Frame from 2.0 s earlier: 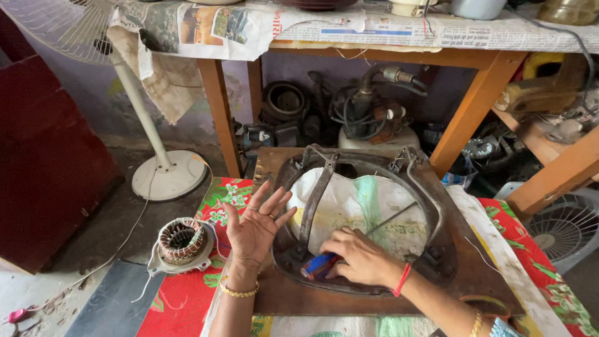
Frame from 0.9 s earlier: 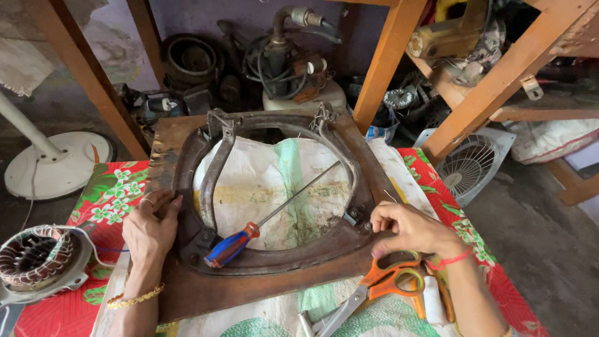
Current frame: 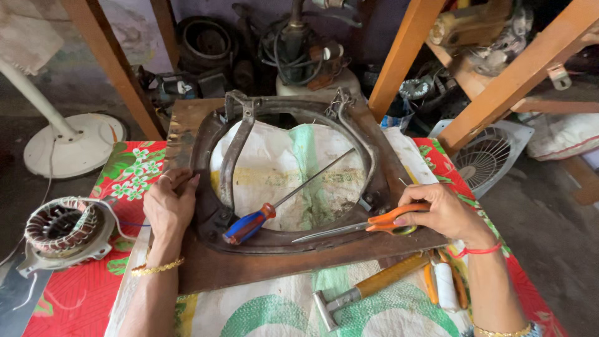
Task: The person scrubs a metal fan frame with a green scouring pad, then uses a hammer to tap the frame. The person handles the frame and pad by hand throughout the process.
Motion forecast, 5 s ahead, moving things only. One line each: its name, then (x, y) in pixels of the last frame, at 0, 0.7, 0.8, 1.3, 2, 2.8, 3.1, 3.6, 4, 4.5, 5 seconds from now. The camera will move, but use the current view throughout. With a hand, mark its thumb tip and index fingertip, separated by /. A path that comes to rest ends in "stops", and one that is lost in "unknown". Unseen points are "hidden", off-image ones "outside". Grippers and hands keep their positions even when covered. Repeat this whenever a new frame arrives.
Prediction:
blue and red screwdriver: (268, 211) (268, 211) (268, 211) (268, 211) (268, 211) (268, 211) (268, 211) (277, 202) (276, 201) (257, 222) (155, 261)
orange-handled scissors: (370, 225) (343, 254) (337, 256) (337, 256) (337, 256) (337, 256) (334, 262) (391, 229) (439, 222) stops
wooden-handled hammer: (373, 285) (373, 285) (373, 285) (367, 288) (373, 308) (370, 312) stops
green scouring pad: hidden hidden hidden hidden hidden (401, 263) hidden hidden hidden (319, 233) (320, 231)
left hand: (194, 178)/(185, 172) (193, 179)/(184, 174) (194, 179)/(184, 173) (193, 179)/(184, 173) (192, 178)/(185, 173) (192, 179)/(184, 175) (191, 174)/(186, 167) (278, 215)/(273, 195) (261, 217)/(270, 198) (264, 228)/(259, 212) (160, 266)/(156, 250)
right hand: (399, 224)/(403, 216) (377, 247)/(371, 230) (385, 218)/(380, 206) (398, 275)/(399, 260) (383, 271)/(396, 266) (407, 266)/(415, 262) (331, 269)/(320, 250) (386, 243)/(394, 234) (343, 214)/(353, 207) (302, 233)/(317, 230) (304, 231)/(321, 232)

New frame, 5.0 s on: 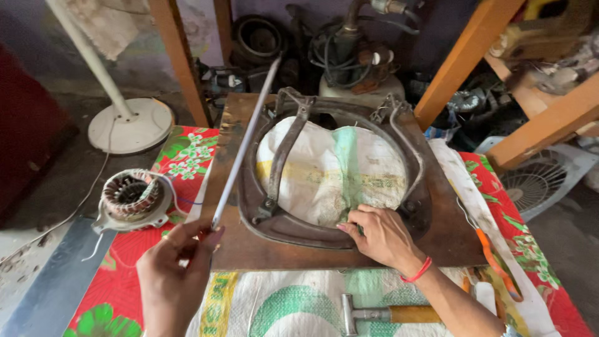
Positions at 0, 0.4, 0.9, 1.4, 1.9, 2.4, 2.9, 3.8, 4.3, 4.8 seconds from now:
blue and red screwdriver: (208, 234) (186, 234) (168, 255) stops
green scouring pad: (358, 227) (356, 227) (355, 230) (356, 230) (359, 222) (341, 221) (342, 234) (290, 232) (353, 235) (313, 237)
left hand: (213, 239)/(210, 225) (196, 258)/(188, 236) (98, 170)/(68, 176) (100, 164)/(119, 175) (353, 286)/(356, 262) (390, 292)/(383, 268) (387, 294)/(380, 276) (389, 301)/(382, 277) (391, 305)/(382, 277) (392, 308)/(382, 281)
right hand: (342, 226)/(358, 229) (340, 225)/(356, 228) (341, 226)/(356, 229) (338, 228)/(353, 229) (342, 234)/(347, 208) (338, 226)/(331, 202) (338, 231)/(343, 222) (286, 229)/(301, 222) (347, 237)/(359, 226) (309, 236)/(327, 227)

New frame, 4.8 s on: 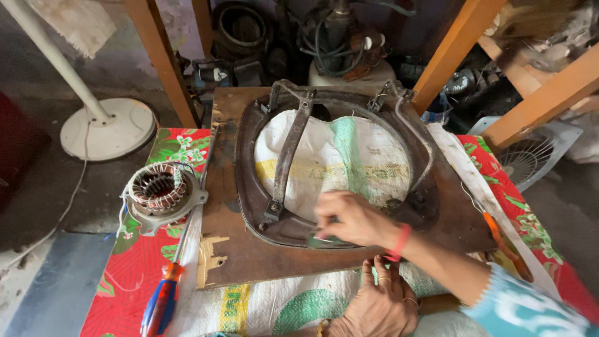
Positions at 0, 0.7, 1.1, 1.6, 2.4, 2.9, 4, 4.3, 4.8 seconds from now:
green scouring pad: (323, 240) (312, 240) (344, 240) (329, 241) (287, 239) (307, 250) (301, 238) (341, 232) (340, 230)
left hand: (409, 304)/(395, 278) (406, 307)/(396, 281) (405, 308)/(396, 285) (406, 308)/(395, 286) (405, 303)/(397, 289) (406, 308)/(393, 294) (265, 145)/(256, 131) (233, 153)/(288, 167) (202, 148)/(272, 138)
right hand: (319, 238)/(337, 228) (306, 236)/(325, 229) (344, 240)/(350, 234) (346, 246)/(334, 244) (315, 233)/(292, 238) (331, 244)/(304, 250) (331, 250)/(308, 240) (366, 240)/(347, 235) (361, 240)/(344, 229)

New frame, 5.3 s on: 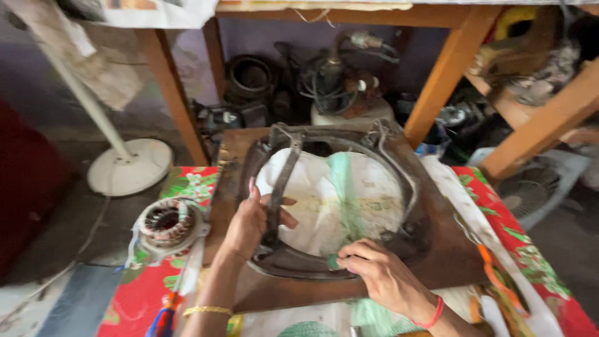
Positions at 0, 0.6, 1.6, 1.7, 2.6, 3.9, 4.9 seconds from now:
green scouring pad: (335, 262) (372, 249) (361, 262) (337, 266) (388, 246) (381, 242) (356, 256)
left hand: (256, 190)/(293, 203) (272, 198)/(288, 218) stops
right hand: (362, 270)/(345, 264) (397, 267)/(378, 256) (368, 281)/(369, 278) (346, 289)/(351, 288) (412, 269)/(390, 241) (396, 262)/(383, 243) (373, 278)/(358, 260)

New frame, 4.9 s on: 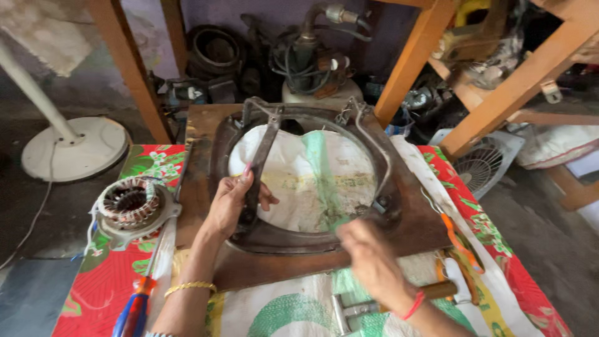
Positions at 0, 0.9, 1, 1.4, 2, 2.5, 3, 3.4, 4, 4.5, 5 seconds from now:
green scouring pad: (337, 227) (282, 233) (275, 232) (302, 239) (320, 240) (281, 238) (274, 238) (332, 234) (290, 234) (369, 232) (375, 212)
left hand: (250, 171)/(265, 195) (250, 172)/(266, 196) (251, 173)/(265, 196) (253, 174)/(268, 197) (252, 176)/(268, 199) (247, 173)/(265, 196) (251, 173)/(267, 196) (249, 172)/(266, 195) (248, 171)/(266, 196) (251, 171)/(269, 194) (338, 227)/(340, 209)
right hand: (353, 247)/(339, 231) (299, 264)/(288, 231) (290, 270)/(281, 231) (323, 288)/(305, 237) (335, 289)/(322, 239) (297, 287)/(286, 236) (289, 294)/(280, 235) (343, 279)/(336, 230) (290, 293)/(296, 232) (381, 261)/(373, 231) (408, 173)/(402, 167)

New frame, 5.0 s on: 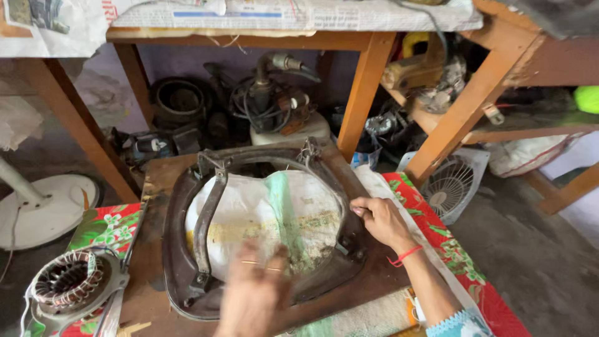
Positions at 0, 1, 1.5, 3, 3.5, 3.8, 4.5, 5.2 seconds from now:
green scouring pad: (329, 256) (341, 218) (345, 217) (342, 198) (344, 230) (333, 198) (327, 198) (324, 193)
dark metal fan frame: (267, 229) (259, 227) (258, 229) (257, 231) stops
left hand: (285, 283)/(285, 262) (313, 297)/(300, 267) (315, 297)/(301, 268) (312, 299)/(299, 271) stops
right hand: (360, 209)/(353, 203) (342, 231)/(343, 217) (354, 224)/(350, 225) (352, 209)/(342, 201) (364, 237)/(350, 233) (350, 211)/(335, 203) (339, 209)/(328, 201) (335, 202)/(324, 195)

